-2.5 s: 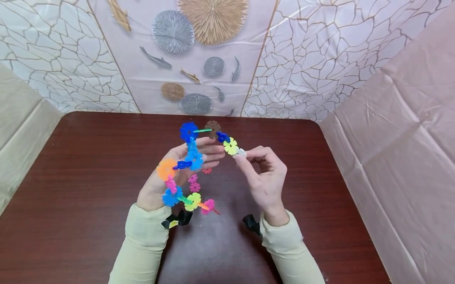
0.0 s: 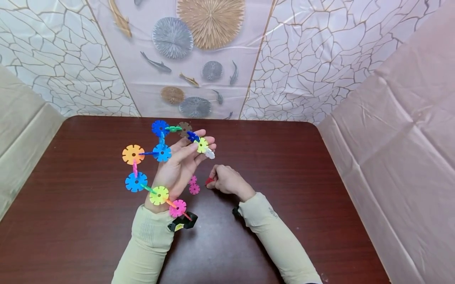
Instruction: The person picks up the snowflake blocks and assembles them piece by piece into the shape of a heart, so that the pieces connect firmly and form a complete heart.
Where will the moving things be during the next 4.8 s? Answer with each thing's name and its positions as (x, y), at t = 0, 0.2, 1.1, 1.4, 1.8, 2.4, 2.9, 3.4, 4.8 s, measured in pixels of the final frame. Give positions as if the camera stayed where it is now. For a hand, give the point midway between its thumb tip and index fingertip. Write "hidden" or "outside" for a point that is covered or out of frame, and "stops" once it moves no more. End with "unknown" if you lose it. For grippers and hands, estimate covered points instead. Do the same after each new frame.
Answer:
multicolored snowflake block assembly: (165, 161) (163, 160) (165, 160) (168, 161) (170, 163) (170, 166) (173, 166) (176, 168) (173, 167)
red snowflake block: (210, 181) (206, 175) (216, 162) (217, 161) (217, 162) (220, 163) (223, 164) (224, 163) (220, 160)
left hand: (206, 137) (203, 137) (204, 137) (206, 138) (208, 138) (209, 139) (210, 140) (213, 141) (224, 148)
right hand: (214, 183) (213, 174) (224, 161) (224, 161) (224, 162) (226, 163) (228, 164) (229, 162) (229, 158)

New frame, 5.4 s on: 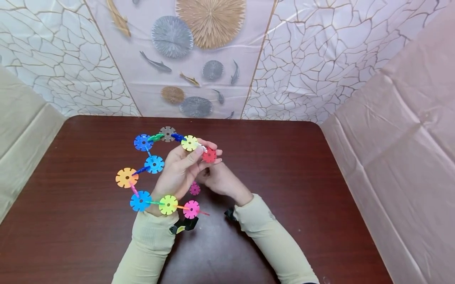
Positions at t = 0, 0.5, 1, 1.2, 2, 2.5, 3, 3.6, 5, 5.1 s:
multicolored snowflake block assembly: (162, 170) (163, 174) (163, 175) (163, 175) (162, 175) (164, 176) (166, 176) (167, 178) (179, 185) (179, 185)
red snowflake block: (209, 155) (210, 153) (209, 153) (208, 152) (207, 151) (211, 153) (212, 153) (214, 154) (222, 158) (222, 158)
pink snowflake block: (195, 189) (197, 186) (199, 183) (200, 182) (225, 157) (223, 157) (222, 155) (226, 155) (233, 156) (233, 156)
left hand: (211, 145) (213, 147) (216, 150) (215, 149) (213, 149) (217, 150) (218, 151) (221, 151) (230, 151) (230, 152)

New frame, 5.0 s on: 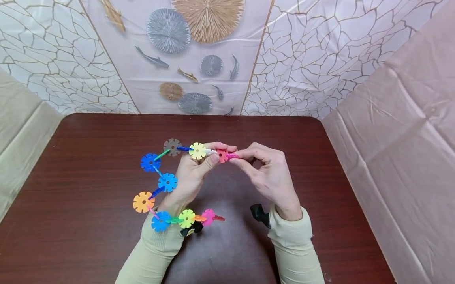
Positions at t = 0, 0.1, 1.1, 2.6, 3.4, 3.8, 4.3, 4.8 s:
multicolored snowflake block assembly: (178, 185) (178, 185) (174, 182) (162, 182) (162, 181) (161, 181) (164, 182) (167, 185)
red snowflake block: (222, 156) (222, 156) (218, 156) (202, 149) (200, 146) (200, 145) (201, 148) (204, 151)
pink snowflake block: (232, 156) (233, 156) (227, 155) (214, 152) (212, 151) (213, 150) (214, 152) (218, 155)
left hand: (230, 150) (230, 150) (225, 149) (211, 146) (210, 144) (210, 143) (214, 145) (219, 150)
right hand: (236, 161) (236, 161) (233, 159) (198, 172) (235, 149) (232, 149) (232, 151) (233, 154)

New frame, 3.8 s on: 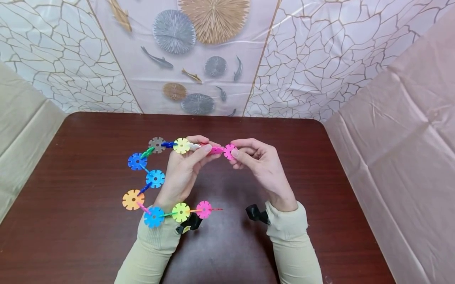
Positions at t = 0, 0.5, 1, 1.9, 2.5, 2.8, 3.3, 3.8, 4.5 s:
multicolored snowflake block assembly: (166, 180) (168, 181) (171, 184) (176, 180) (187, 148) (208, 109) (213, 97) (207, 104) (206, 108)
red snowflake block: (205, 145) (205, 148) (209, 151) (222, 157) (244, 141) (258, 123) (253, 124) (236, 135) (230, 138)
pink snowflake block: (217, 150) (218, 152) (222, 155) (232, 160) (252, 148) (262, 134) (253, 135) (233, 143) (227, 148)
pink snowflake block: (230, 151) (229, 153) (232, 156) (242, 163) (258, 154) (264, 143) (250, 144) (228, 149) (222, 154)
left hand: (214, 143) (218, 146) (224, 150) (225, 151) (209, 139) (201, 131) (213, 139) stops
right hand: (236, 150) (236, 151) (237, 154) (247, 163) (264, 153) (269, 144) (257, 145) (236, 150) (230, 157)

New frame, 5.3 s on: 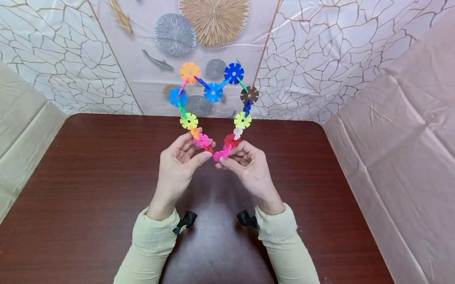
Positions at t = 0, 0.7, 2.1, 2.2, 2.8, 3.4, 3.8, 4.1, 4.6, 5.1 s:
multicolored snowflake block assembly: (213, 109) (215, 109) (215, 108) (213, 109) (216, 109) (219, 112) (229, 111) (223, 117) (219, 136) (221, 153)
red snowflake block: (232, 141) (232, 141) (234, 138) (233, 139) (235, 140) (234, 141) (238, 141) (236, 143) (233, 152) (230, 166)
pink snowflake block: (227, 149) (226, 149) (228, 147) (228, 147) (230, 148) (229, 148) (232, 148) (230, 151) (229, 161) (226, 173)
pink snowflake block: (220, 156) (220, 155) (221, 153) (221, 154) (223, 154) (222, 153) (225, 152) (224, 156) (223, 166) (221, 178)
left hand: (212, 142) (216, 147) (219, 147) (219, 146) (221, 146) (218, 144) (206, 138) (211, 142) (213, 155) (213, 168)
right hand: (229, 157) (226, 156) (229, 156) (228, 156) (229, 157) (228, 155) (231, 155) (231, 159) (230, 168) (227, 180)

